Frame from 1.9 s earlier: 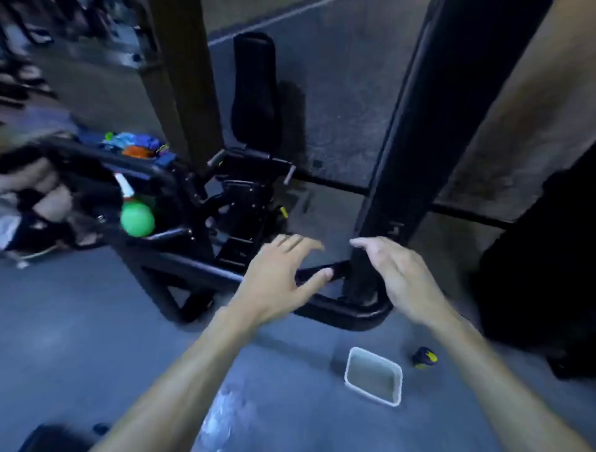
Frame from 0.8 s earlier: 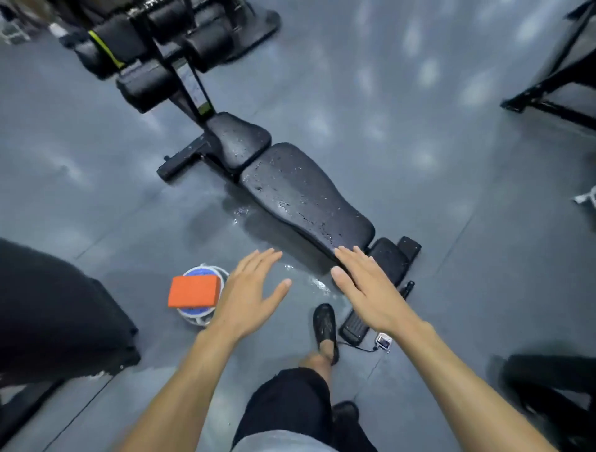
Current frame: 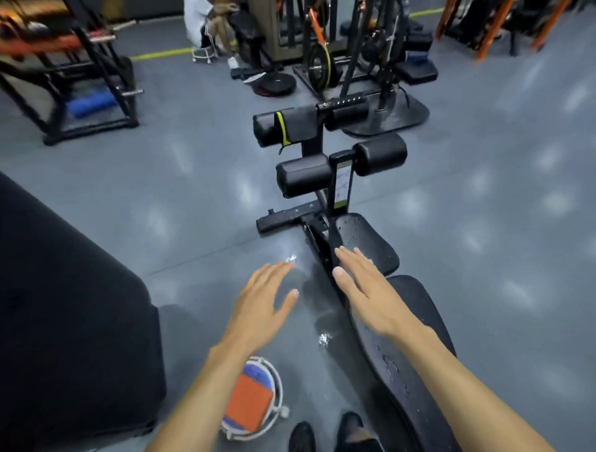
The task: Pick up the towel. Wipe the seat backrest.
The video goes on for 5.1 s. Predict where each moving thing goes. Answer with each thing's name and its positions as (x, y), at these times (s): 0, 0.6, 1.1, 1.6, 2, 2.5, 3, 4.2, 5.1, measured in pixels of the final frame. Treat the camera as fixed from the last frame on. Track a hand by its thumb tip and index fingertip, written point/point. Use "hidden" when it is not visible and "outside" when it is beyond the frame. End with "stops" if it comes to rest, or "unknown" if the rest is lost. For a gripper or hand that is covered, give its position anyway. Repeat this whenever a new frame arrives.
gray towel with yellow trim: (297, 125) (297, 125) (297, 125) (297, 125) (300, 123) (359, 169) (369, 204) (332, 253) (329, 265)
left hand: (293, 290)/(290, 263) (288, 151)/(288, 143) (281, 123)/(281, 123) (292, 123)/(288, 131) (292, 118)/(294, 119) (346, 144)/(350, 146) (352, 186)/(351, 194) (332, 231)/(327, 236) (320, 251)/(325, 248)
right hand: (338, 270)/(338, 249) (322, 122)/(320, 120) (310, 111)/(315, 108) (304, 115)/(313, 118) (311, 112)/(312, 109) (376, 153)/(369, 162) (395, 185)/(387, 188) (338, 258)/(345, 252) (333, 275)/(338, 273)

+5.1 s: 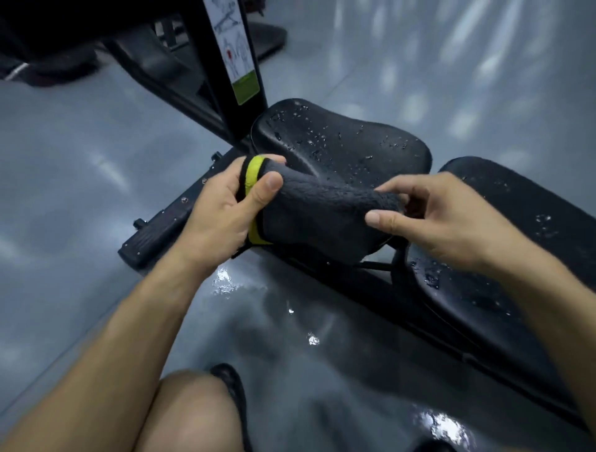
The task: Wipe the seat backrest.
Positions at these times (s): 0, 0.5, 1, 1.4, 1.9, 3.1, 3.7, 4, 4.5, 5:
gray towel with yellow trim: (319, 212) (373, 305) (425, 290) (408, 173) (397, 166) (266, 130) (258, 120) (296, 91) (305, 88) (322, 103)
left hand: (278, 170)/(284, 165) (342, 238)/(348, 231) (297, 240)/(288, 235) (281, 191)/(283, 194) (274, 128)/(275, 131) (204, 103)/(210, 109) (210, 98)/(214, 102) (216, 99)/(220, 102) (228, 80)/(234, 81) (258, 83)/(265, 81)
right hand: (366, 219)/(370, 207) (420, 317)/(386, 282) (466, 249)/(430, 258) (373, 190)/(393, 177) (357, 177)/(395, 148) (232, 164)/(261, 111) (232, 157)/(251, 112) (285, 101)/(298, 101) (300, 94)/(310, 110) (306, 124)/(315, 102)

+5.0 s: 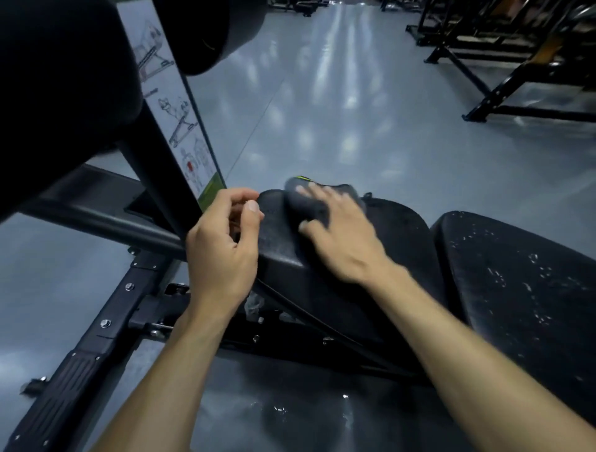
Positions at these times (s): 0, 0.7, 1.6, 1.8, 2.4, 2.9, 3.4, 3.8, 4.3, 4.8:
gray towel with yellow trim: (319, 199) (417, 226) (291, 189) (321, 203) (241, 183) (229, 193) (215, 214) (248, 268) (323, 258) (267, 236)
left hand: (250, 200)/(257, 196) (276, 207)/(282, 203) (214, 187)/(225, 176) (215, 200)/(225, 189) (162, 243)/(177, 239) (141, 230)/(161, 224) (127, 249)/(138, 228) (141, 264)/(154, 243) (212, 237)/(224, 217) (179, 210)/(193, 191)
right hand: (304, 226)/(302, 194) (409, 242)/(404, 212) (293, 206)/(281, 177) (325, 238)/(305, 196) (237, 189)/(259, 202) (216, 218)/(237, 222) (203, 219)/(235, 231) (233, 236)/(256, 261) (286, 314)/(286, 240) (261, 287)/(230, 241)

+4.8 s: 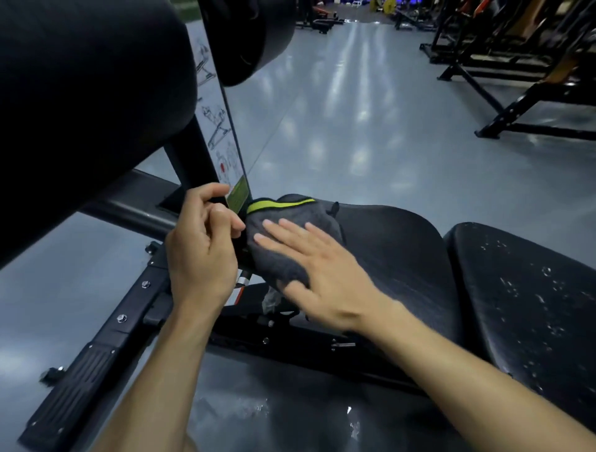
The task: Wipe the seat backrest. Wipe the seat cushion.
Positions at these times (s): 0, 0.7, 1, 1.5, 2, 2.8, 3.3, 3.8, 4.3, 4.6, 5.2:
gray towel with yellow trim: (291, 235) (282, 201) (258, 286) outside outside outside (568, 374) (594, 349) (535, 325) (523, 298) (511, 285)
left hand: (214, 206)/(227, 190) (171, 221)/(183, 204) (172, 228)/(183, 208) (338, 280)/(361, 269) (517, 342)/(550, 338) (529, 304)/(558, 301) (494, 285)/(525, 284) (483, 266)/(511, 264) (467, 243)/(492, 239) (463, 233)/(485, 228) (457, 226)/(476, 220)
right hand: (283, 282)/(256, 239) (248, 210)/(264, 222) (215, 351)/(251, 352) (551, 426)/(487, 426) outside (569, 387)/(568, 350) (517, 404)/(523, 338) (554, 341)/(563, 305) (484, 335)/(512, 288) (484, 308)/(504, 271) (488, 297)/(483, 258)

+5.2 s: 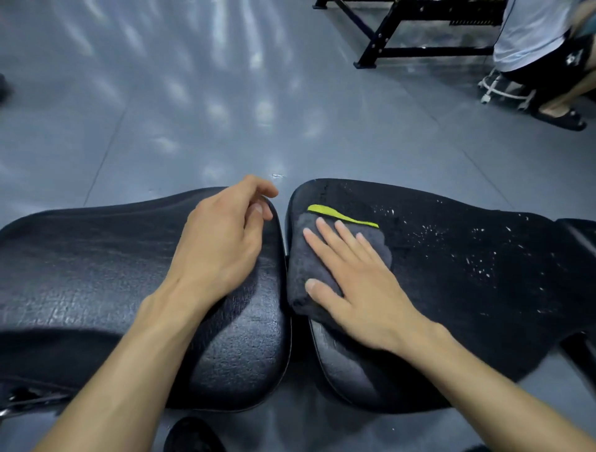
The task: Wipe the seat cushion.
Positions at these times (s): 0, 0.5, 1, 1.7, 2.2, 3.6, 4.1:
gray towel with yellow trim: (335, 256) (338, 218) (376, 245) (421, 205) (346, 255) (557, 294) (547, 287)
left hand: (255, 205)/(275, 192) (264, 206)/(285, 194) (289, 215)/(311, 204) (286, 218)/(308, 206) (283, 201)/(302, 188) (440, 293)/(453, 281) (450, 257)/(456, 244)
right hand: (310, 280)/(309, 229) (326, 224)/(317, 192) (367, 257)/(357, 215) (395, 198)/(400, 183) (349, 296)/(309, 241) (527, 298)/(523, 261) (539, 295)/(518, 256)

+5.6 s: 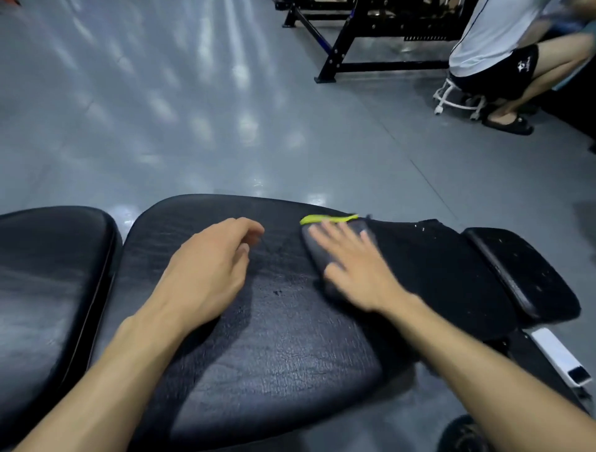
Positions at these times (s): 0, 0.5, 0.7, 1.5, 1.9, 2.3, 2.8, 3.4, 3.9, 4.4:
gray towel with yellow trim: (337, 248) (328, 251) (358, 228) (304, 232) (393, 293) (423, 334) (462, 315) (473, 281) (424, 254) (410, 245)
left hand: (241, 245)/(260, 228) (212, 237)/(231, 219) (185, 241)/(207, 221) (146, 257)/(173, 238) (259, 275)/(283, 261) (357, 324)/(368, 310) (385, 296)/(380, 265) (387, 295)/(375, 265) (386, 295)/(370, 259) (381, 295)/(358, 265)
right hand: (330, 265)/(315, 228) (328, 274)/(314, 228) (336, 238)/(341, 206) (285, 242)/(273, 202) (389, 307)/(374, 261) (432, 376)/(408, 319) (443, 337)/(439, 289) (468, 288)/(456, 255) (427, 264)/(408, 234) (422, 259)/(394, 233)

